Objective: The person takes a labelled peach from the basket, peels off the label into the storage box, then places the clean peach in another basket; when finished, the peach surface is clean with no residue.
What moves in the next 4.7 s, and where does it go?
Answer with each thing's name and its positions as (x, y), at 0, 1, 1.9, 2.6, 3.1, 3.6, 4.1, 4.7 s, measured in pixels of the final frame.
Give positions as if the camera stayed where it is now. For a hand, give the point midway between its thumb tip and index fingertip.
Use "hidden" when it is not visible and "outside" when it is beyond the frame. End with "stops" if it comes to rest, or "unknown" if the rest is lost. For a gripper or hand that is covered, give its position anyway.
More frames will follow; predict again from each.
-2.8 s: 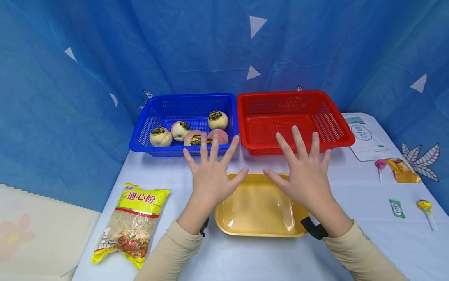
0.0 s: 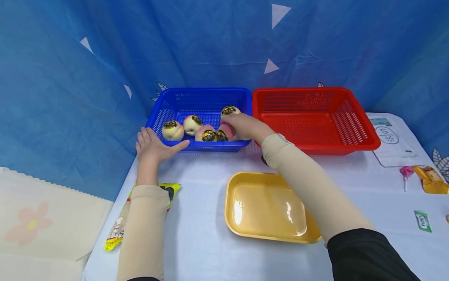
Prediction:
pink and yellow peach: (227, 133) (253, 132) (281, 150) (294, 155) (296, 160) (294, 167) (294, 178) (298, 179)
round black and gold label: (222, 136) (245, 135) (278, 145) (291, 153) (292, 159) (288, 166) (286, 176) (289, 180)
right hand: (224, 133) (250, 132) (278, 147) (290, 156) (290, 162) (287, 170) (286, 179) (291, 182)

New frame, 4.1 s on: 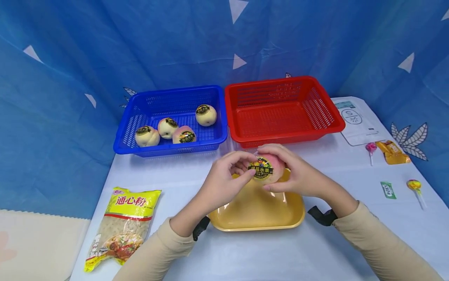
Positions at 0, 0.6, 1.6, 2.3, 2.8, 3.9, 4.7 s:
pink and yellow peach: (268, 169) (273, 169) (292, 162) (298, 159) (310, 135) (298, 117) (303, 125)
round black and gold label: (260, 168) (263, 171) (273, 193) (277, 194) stops
left hand: (256, 168) (259, 173) (273, 195) (272, 188) (240, 135) unknown
right hand: (261, 171) (266, 173) (287, 164) (292, 161) (307, 133) (295, 114) (294, 110)

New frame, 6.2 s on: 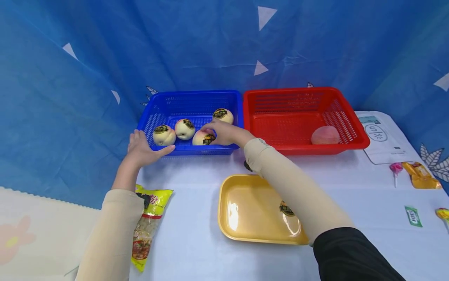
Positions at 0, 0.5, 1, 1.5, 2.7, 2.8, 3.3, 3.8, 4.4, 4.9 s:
pink and yellow peach: hidden (203, 137) (200, 137) (204, 132) (245, 127) (248, 128) (259, 138) (266, 148) (275, 152) (290, 154)
round black and gold label: hidden (209, 134) (205, 134) (203, 129) (245, 126) (247, 129) (258, 139) (263, 149) (273, 156) (268, 173)

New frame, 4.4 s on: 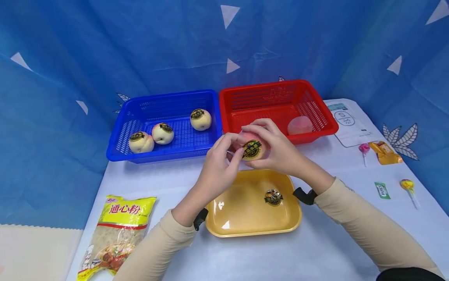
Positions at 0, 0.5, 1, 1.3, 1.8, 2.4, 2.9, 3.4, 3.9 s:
pink and yellow peach: (253, 146) (268, 147) (280, 147) (283, 148) (287, 147) (293, 130) (286, 109) (279, 112) (279, 113)
round black and gold label: (252, 150) (249, 167) (264, 194) (266, 196) stops
left hand: (243, 148) (246, 163) (262, 190) (264, 193) (265, 186) (236, 138) stops
right hand: (244, 147) (261, 149) (273, 149) (277, 149) (281, 147) (289, 128) (283, 105) (277, 108) (278, 110)

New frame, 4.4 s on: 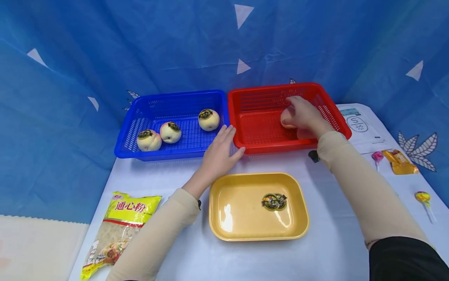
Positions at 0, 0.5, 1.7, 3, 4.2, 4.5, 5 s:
pink and yellow peach: (208, 119) (208, 119) (206, 121) (201, 129) (233, 135) (242, 142) (247, 148)
round black and gold label: (206, 114) (206, 114) (201, 116) (195, 129) (231, 135) (240, 143) (243, 150)

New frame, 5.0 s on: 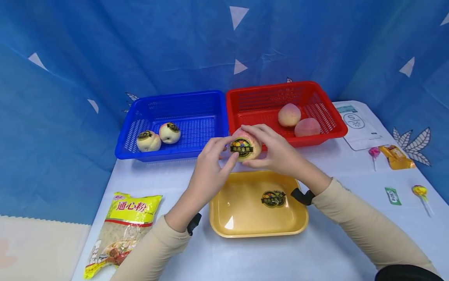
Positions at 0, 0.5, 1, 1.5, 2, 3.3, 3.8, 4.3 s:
pink and yellow peach: (246, 146) (248, 147) (261, 145) (271, 147) (277, 147) (278, 129) (278, 130) (276, 133)
round black and gold label: (241, 148) (243, 152) (253, 171) (263, 203) (266, 206) stops
left hand: (237, 147) (241, 151) (251, 173) (262, 205) (265, 202) (239, 137) (236, 138) (195, 135)
right hand: (242, 146) (244, 148) (260, 146) (269, 148) (275, 147) (277, 128) (278, 128) (263, 120)

